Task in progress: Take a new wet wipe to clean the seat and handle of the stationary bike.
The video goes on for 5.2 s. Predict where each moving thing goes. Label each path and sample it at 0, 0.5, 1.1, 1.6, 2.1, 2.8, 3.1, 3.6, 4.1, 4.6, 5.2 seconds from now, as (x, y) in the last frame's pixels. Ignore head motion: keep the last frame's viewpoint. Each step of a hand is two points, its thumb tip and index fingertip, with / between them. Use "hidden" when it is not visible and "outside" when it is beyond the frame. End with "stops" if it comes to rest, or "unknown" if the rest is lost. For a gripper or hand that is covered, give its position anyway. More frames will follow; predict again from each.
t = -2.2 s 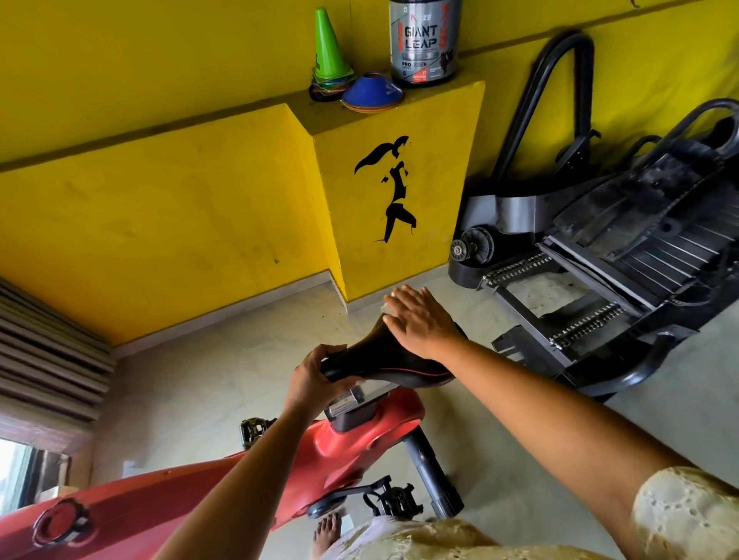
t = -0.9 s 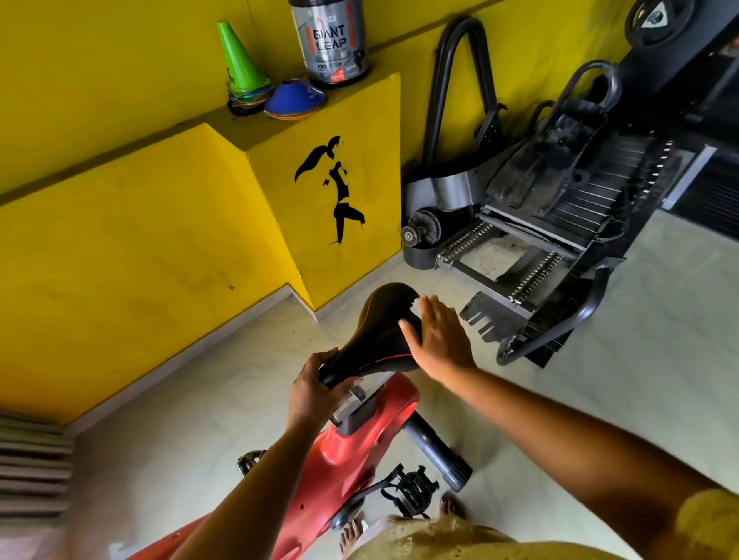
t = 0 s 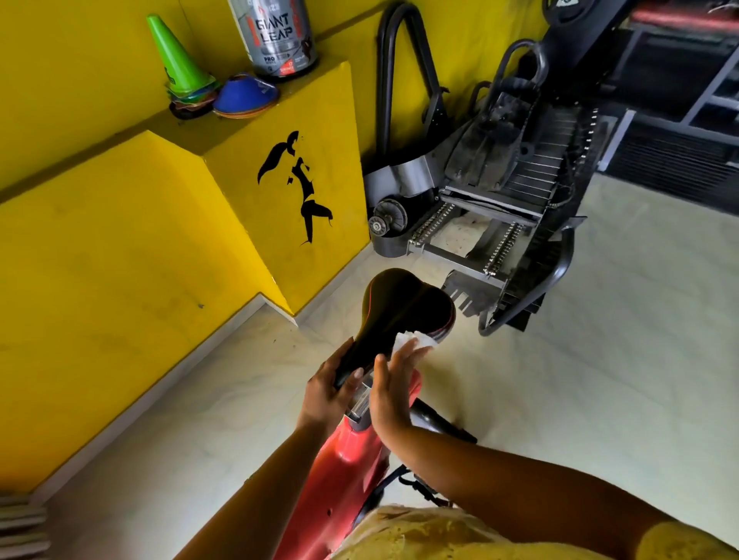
white wet wipe: (411, 342) (362, 372) (327, 399) (357, 333) (312, 388) (439, 292) (428, 284) (415, 192) (361, 158) (253, 235) outside
left hand: (362, 370)/(351, 341) (349, 331)/(363, 324) (383, 285)/(386, 270) (381, 285)/(392, 272) (385, 283)/(392, 276) (373, 288)/(376, 275) (371, 290)/(372, 276) (343, 213)/(338, 196) (295, 212)/(276, 190) (175, 317)/(136, 293) outside
right hand: (373, 353)/(405, 338) (361, 396)/(362, 370) (337, 392)/(327, 380) (361, 340)/(356, 334) (333, 398)/(322, 383) (448, 304)/(447, 288) (426, 289)/(425, 284) (427, 178)/(409, 177) (373, 150)/(360, 150) (248, 227)/(240, 229) outside

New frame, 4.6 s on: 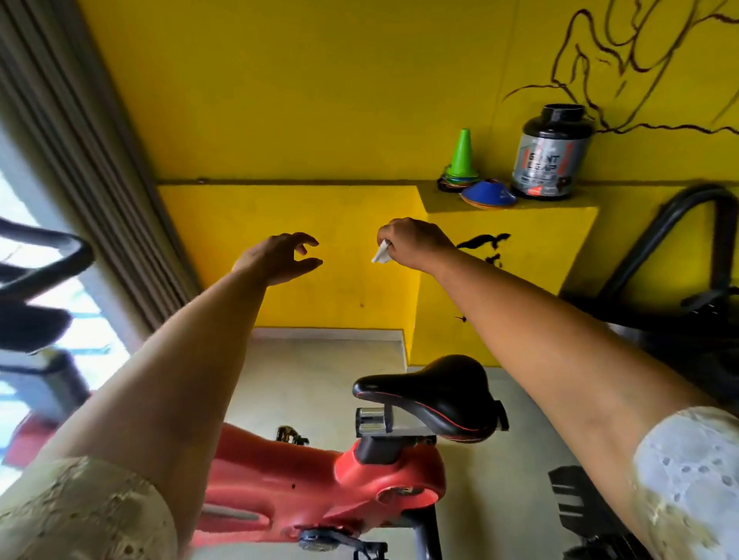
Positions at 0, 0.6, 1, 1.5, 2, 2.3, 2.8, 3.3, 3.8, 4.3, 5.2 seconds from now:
white wet wipe: (382, 253) (173, 303) outside outside outside outside outside outside outside outside outside
left hand: (314, 260)/(312, 241) (77, 338)/(72, 313) outside outside outside outside outside outside outside outside outside
right hand: (382, 247)/(379, 246) (174, 286)/(167, 288) outside outside outside outside outside outside outside outside outside

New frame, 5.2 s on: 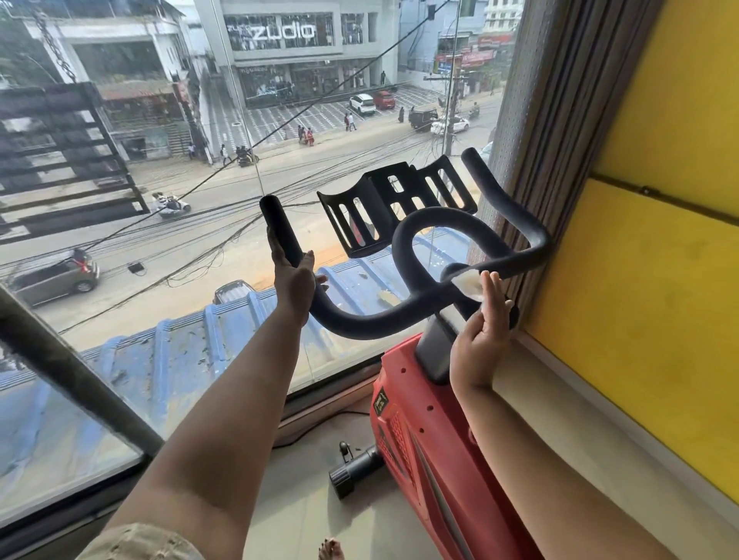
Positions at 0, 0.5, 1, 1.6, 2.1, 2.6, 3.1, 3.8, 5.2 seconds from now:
white wet wipe: (469, 284) (368, 327) (441, 283) (340, 314) (352, 324) (399, 298) (385, 238) (399, 225) (414, 214)
left hand: (308, 258)/(277, 236) (308, 257)/(278, 236) (309, 257)/(280, 237) (310, 258)/(282, 239) (308, 257)/(279, 238) (307, 257)/(276, 235) (308, 256)/(274, 234) (313, 260)/(275, 233) (386, 241)/(326, 206)
right hand: (481, 303)/(484, 279) (377, 360)/(367, 329) (429, 319)/(423, 294) (347, 341)/(338, 311) (369, 333)/(358, 309) (405, 297)/(411, 293) (389, 241)/(390, 237) (412, 218)/(399, 220) (437, 206)/(418, 205)

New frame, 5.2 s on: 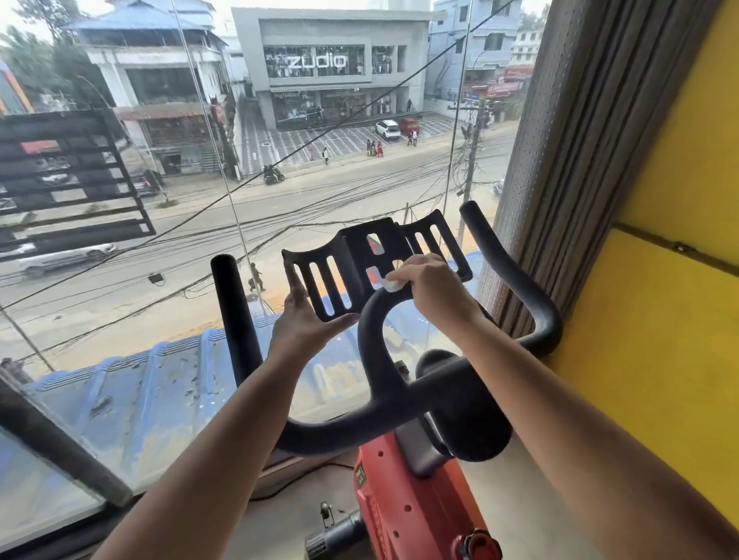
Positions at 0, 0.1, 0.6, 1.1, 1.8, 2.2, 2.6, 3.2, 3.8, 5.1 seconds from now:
white wet wipe: (391, 284) (433, 277) (435, 280) (489, 313) (477, 342) (455, 318) (396, 294) (396, 385) (369, 394) (408, 281)
left hand: (358, 315)/(292, 267) (358, 314)/(286, 262) (357, 318)/(278, 261) (354, 320)/(280, 260) (354, 319)/(287, 268) (354, 319)/(285, 267) (354, 319)/(284, 265) (354, 318)/(282, 262) (355, 320)/(281, 263) (388, 300)/(372, 256)
right hand: (420, 278)/(398, 274) (444, 276)/(430, 270) (447, 283)/(435, 272) (494, 313)/(492, 303) (493, 338)/(466, 333) (467, 327)/(468, 320) (405, 290)/(406, 290) (400, 364)/(389, 364) (384, 392)/(363, 392) (426, 280)/(408, 268)

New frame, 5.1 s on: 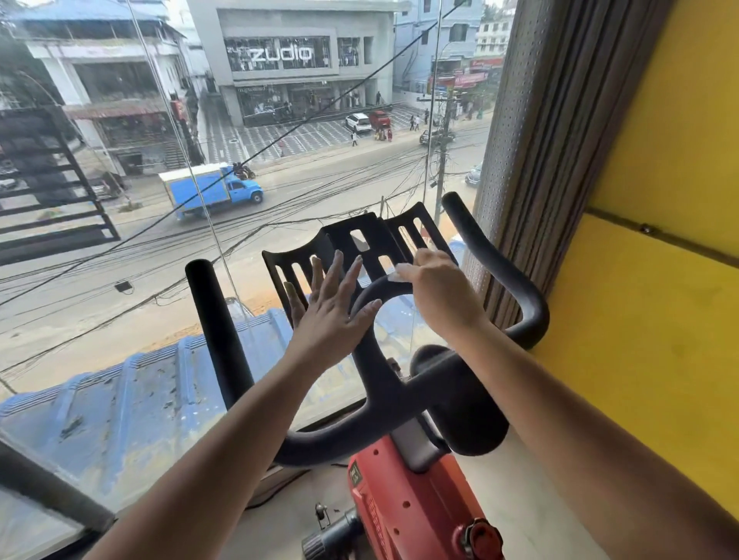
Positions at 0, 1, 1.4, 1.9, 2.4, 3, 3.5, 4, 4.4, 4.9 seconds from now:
white wet wipe: (397, 276) (463, 338) (470, 338) (418, 375) (357, 434) (433, 408) (490, 352) (437, 350) (435, 352) (427, 349)
left hand: (378, 297)/(358, 253) (382, 296)/(394, 265) stops
right hand: (415, 275)/(396, 262) (487, 352)/(470, 347) (497, 336)/(471, 323) (450, 375)/(433, 364) (377, 435)/(360, 416) (443, 403)/(431, 389) (509, 369)/(496, 347) (451, 329)/(436, 335) (448, 329)/(429, 341) (414, 356)/(404, 372)

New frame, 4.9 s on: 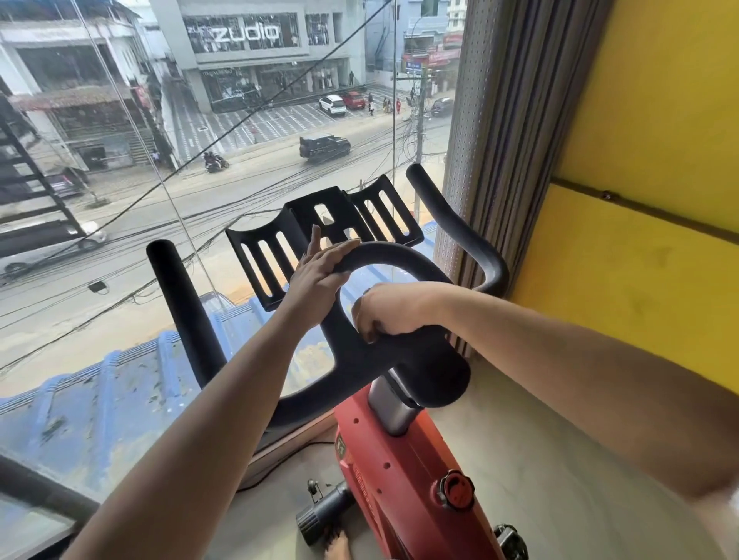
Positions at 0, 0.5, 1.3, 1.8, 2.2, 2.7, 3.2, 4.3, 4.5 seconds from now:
white wet wipe: (391, 315) (383, 313) (412, 306) (442, 343) (446, 347) (456, 347) (443, 406) (399, 384) (432, 400)
left hand: (345, 275)/(356, 240) (348, 273)/(357, 238) (398, 272)/(399, 232) (414, 302)/(401, 234) (416, 314)/(401, 236) (416, 308)/(400, 235) stops
right hand: (380, 322)/(370, 338) (401, 297)/(375, 312) (414, 297)/(402, 298) (455, 349)/(449, 333) (459, 351)/(449, 341) (470, 356)/(463, 340) (455, 408)/(449, 388) (405, 417)/(397, 388) (439, 417)/(424, 398)

